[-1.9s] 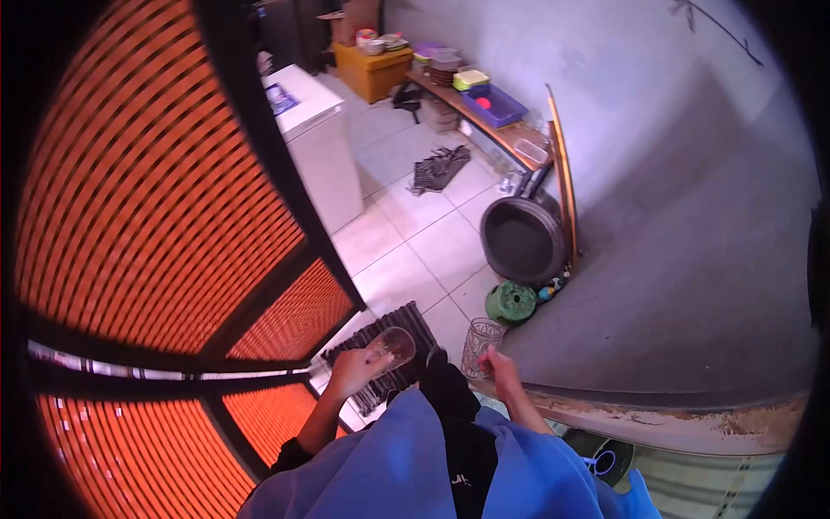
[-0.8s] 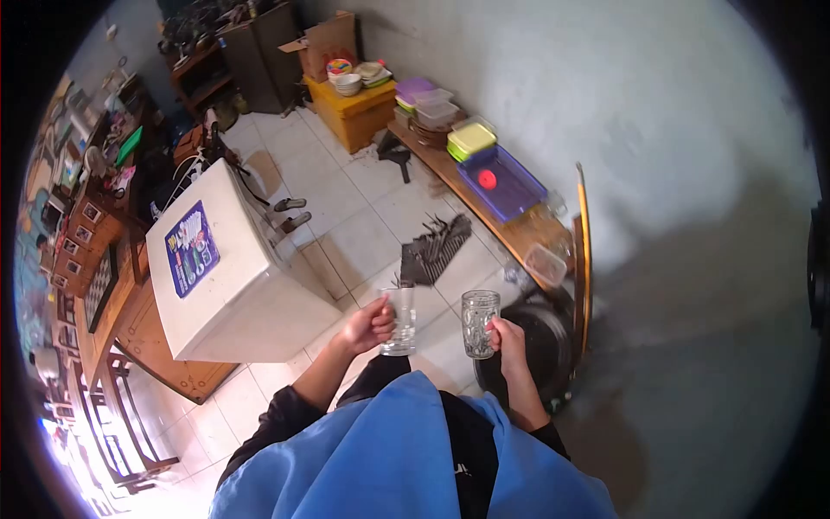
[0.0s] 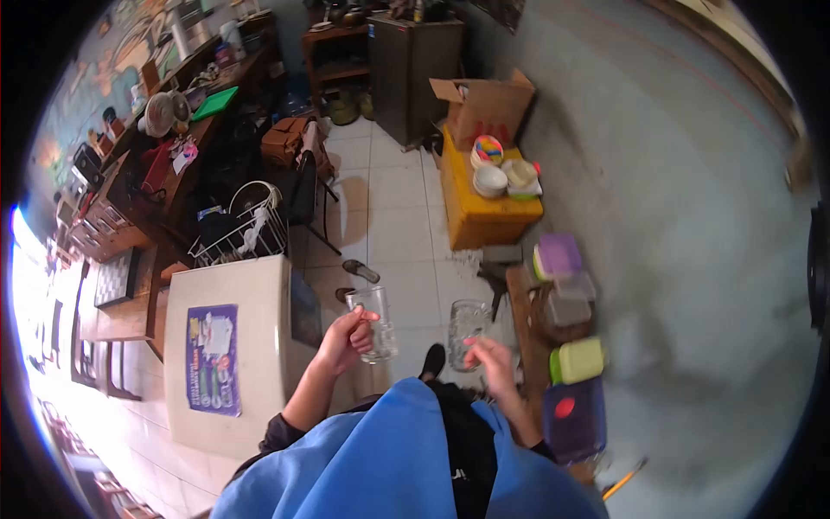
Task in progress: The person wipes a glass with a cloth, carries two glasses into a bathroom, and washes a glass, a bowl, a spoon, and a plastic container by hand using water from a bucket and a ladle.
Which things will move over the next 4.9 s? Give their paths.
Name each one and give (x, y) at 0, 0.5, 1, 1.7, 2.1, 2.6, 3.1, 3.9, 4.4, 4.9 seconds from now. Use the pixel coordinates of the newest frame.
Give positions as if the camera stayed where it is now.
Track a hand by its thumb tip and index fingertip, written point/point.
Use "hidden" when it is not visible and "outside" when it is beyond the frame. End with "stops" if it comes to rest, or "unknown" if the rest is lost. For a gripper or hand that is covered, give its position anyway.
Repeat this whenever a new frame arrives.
tall clear glass mug: (372, 324) (364, 188) (338, 123) (304, 128) (313, 92) (323, 60) (332, 37) (344, 27) (339, 25) (339, 20)
patterned glass mug: (468, 333) (423, 174) (351, 109) (311, 124) (321, 88) (322, 54) (347, 37) (351, 32) (348, 29) (351, 24)
pink striped cloth: (311, 140) (311, 140) (311, 140) (306, 140) (316, 68) (324, 45) (366, 26) (355, 31) (360, 22) (363, 22)
left hand: (355, 307)/(374, 318) (364, 182)/(371, 179) (347, 120)/(353, 121) (303, 129)/(310, 127) (309, 94)/(317, 92) (315, 57)/(318, 58) (346, 41)/(337, 41) (346, 36)/(346, 33) (344, 33)/(342, 31) (349, 28)/(343, 26)
right hand: (478, 344)/(466, 344) (424, 186)/(425, 188) (354, 118)/(356, 117) (311, 139)/(308, 139) (325, 69)/(324, 72) (328, 51)/(322, 47) (368, 27)/(366, 28) (351, 34)/(347, 37) (363, 22)/(359, 24) (367, 27)/(363, 28)

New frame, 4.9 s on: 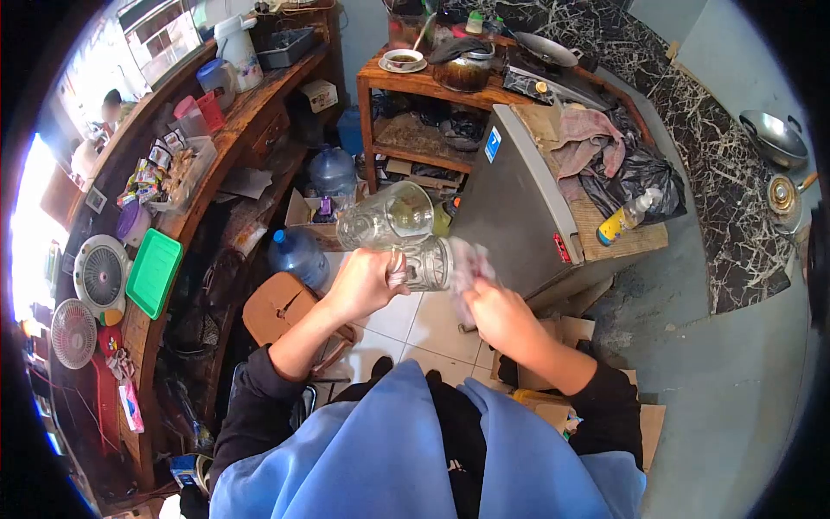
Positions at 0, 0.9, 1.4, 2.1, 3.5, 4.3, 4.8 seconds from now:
tall clear glass mug: (385, 217) (444, 231) (438, 216) (435, 257) (433, 267) (315, 117) (293, 74)
patterned glass mug: (424, 263) (449, 286) (451, 271) (438, 312) hidden (340, 125) (327, 49)
pink striped cloth: (468, 272) (451, 287) (471, 277) (429, 258) (465, 172) (352, 128) (347, 57)
left hand: (408, 291)/(390, 277) (421, 287)/(428, 275) (426, 272)/(431, 263) (416, 309)/(418, 304) (410, 255)/(420, 235) (333, 135)/(319, 137) (301, 79)/(303, 86)
right hand: (472, 302)/(459, 294) (419, 292)/(417, 284) (476, 276)/(466, 264) (431, 274)/(417, 252) (456, 218)/(453, 191) (351, 143)/(347, 154) (345, 66)/(340, 60)

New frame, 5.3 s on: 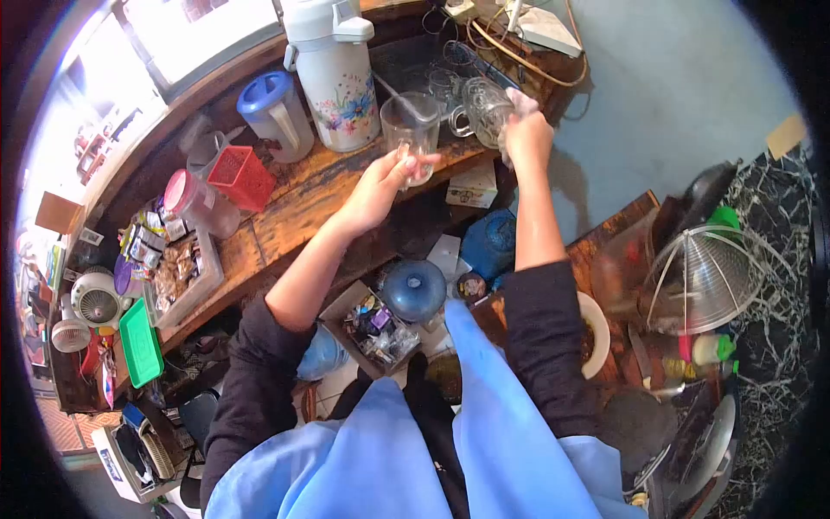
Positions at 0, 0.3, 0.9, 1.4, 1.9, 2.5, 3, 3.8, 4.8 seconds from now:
tall clear glass mug: (410, 131) (410, 71) (433, 90) (425, 92) (440, 89) hidden hidden hidden hidden
patterned glass mug: (485, 112) (460, 80) (459, 79) (455, 81) (455, 81) hidden hidden hidden hidden
pink striped cloth: (517, 112) (484, 68) (475, 80) (491, 80) (477, 152) (396, 262) (240, 340) outside outside
left hand: (414, 155)/(429, 164) (421, 81)/(422, 99) (433, 74)/(437, 99) (432, 91)/(451, 104) (445, 100)/(454, 108) (374, 232)/(393, 250) (248, 359)/(244, 347) outside outside
right hand: (515, 117)/(513, 95) (487, 74)/(475, 64) (478, 79)/(479, 85) (480, 87)/(489, 87) (467, 151)/(477, 153) (419, 245)/(399, 243) (285, 328)/(271, 308) (215, 516)/(208, 514) outside/(180, 513)

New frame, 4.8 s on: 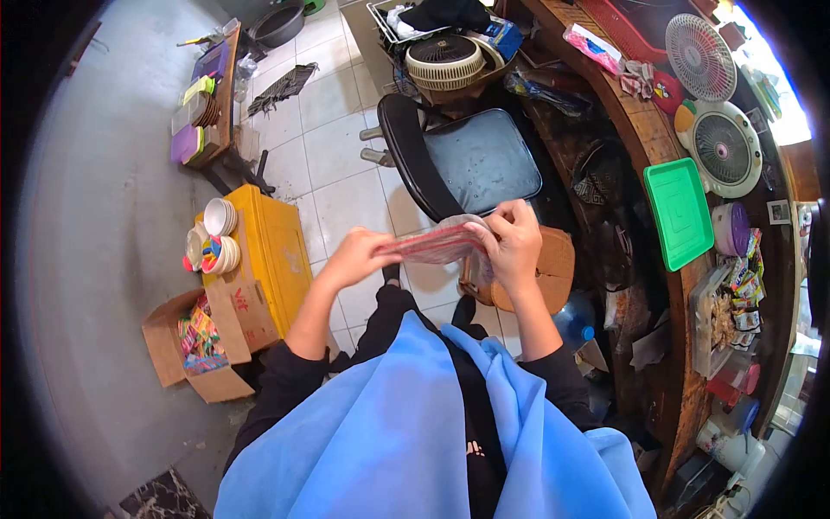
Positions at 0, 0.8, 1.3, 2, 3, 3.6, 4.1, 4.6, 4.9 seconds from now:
pink striped cloth: (444, 245) (411, 151) (344, 117) hidden hidden hidden hidden hidden hidden
left hand: (399, 255)/(392, 246) (414, 129)/(401, 91) (255, 116)/(255, 114) (207, 61)/(213, 60) outside outside outside outside outside
right hand: (467, 229)/(483, 225) (449, 177)/(462, 171) (312, 96)/(322, 92) (234, 45)/(237, 44) outside outside outside outside outside

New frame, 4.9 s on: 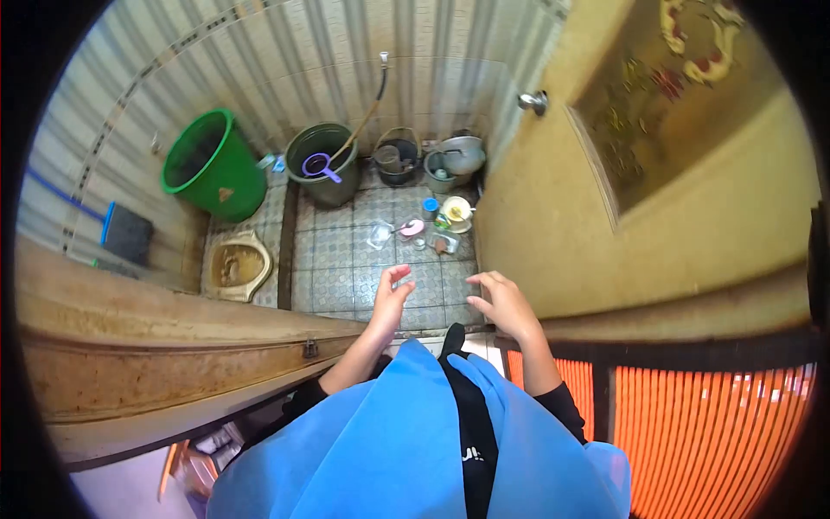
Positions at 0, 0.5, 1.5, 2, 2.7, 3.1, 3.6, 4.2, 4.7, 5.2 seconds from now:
purple plastic water ladle: (318, 166) (318, 166) (318, 166) (318, 166) (315, 168) (312, 170) (329, 149) (398, 156) (420, 171) (421, 172)
small clear glass cup: (420, 243) (420, 243) (420, 243) (420, 243) (413, 231) (399, 216) (381, 191) (401, 187) (411, 187) (410, 187)
left hand: (412, 285)/(407, 269) (369, 212)/(360, 207) (405, 234)/(410, 232) (417, 251)/(420, 234) (413, 238)/(409, 225) (396, 210)/(396, 204) (377, 184)/(381, 184) (393, 174)/(402, 178) (405, 175)/(415, 181) (414, 193)/(406, 180)
right hand: (474, 301)/(474, 284) (467, 209)/(463, 198) (408, 174)/(406, 171) (377, 172)/(376, 172) (330, 175)/(332, 182) (321, 176)/(322, 179) (341, 157)/(342, 153) (411, 166)/(411, 164) (430, 182)/(431, 179) (429, 183)/(431, 179)

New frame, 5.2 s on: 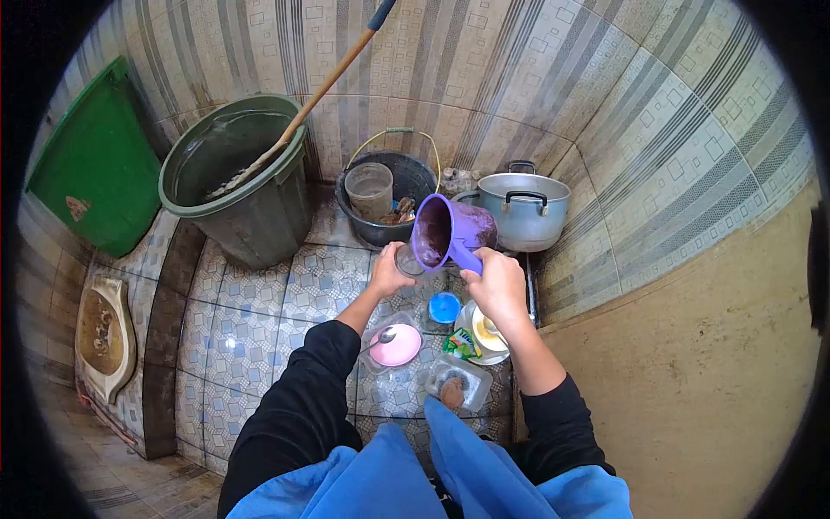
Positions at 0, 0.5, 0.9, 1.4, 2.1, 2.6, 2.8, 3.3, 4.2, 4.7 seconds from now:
purple plastic water ladle: (450, 234) (439, 233) (443, 231) (441, 222) (435, 197) (340, 147) (244, 111) (229, 158) (408, 198) (474, 271)
small clear glass cup: (409, 261) (395, 262) (404, 256) (399, 262) (397, 254) (338, 269) (227, 292) (172, 385) (204, 393) (244, 400)
left hand: (415, 279)/(402, 244) (386, 237)/(413, 245) (416, 268)/(398, 246) (391, 242)/(405, 252) (405, 256)/(387, 236) (345, 249)/(359, 264) (253, 286)/(253, 284) (201, 381)/(184, 395) (361, 290)/(360, 257) (446, 313)/(447, 295)
right hand: (469, 273)/(477, 262) (461, 277)/(469, 265) (462, 275)/(470, 261) (458, 275)/(466, 260) (460, 276)/(460, 257) (371, 215)/(373, 195) (269, 171)/(267, 156) (235, 174)/(242, 165) (455, 212)/(456, 215) (497, 279)/(508, 270)

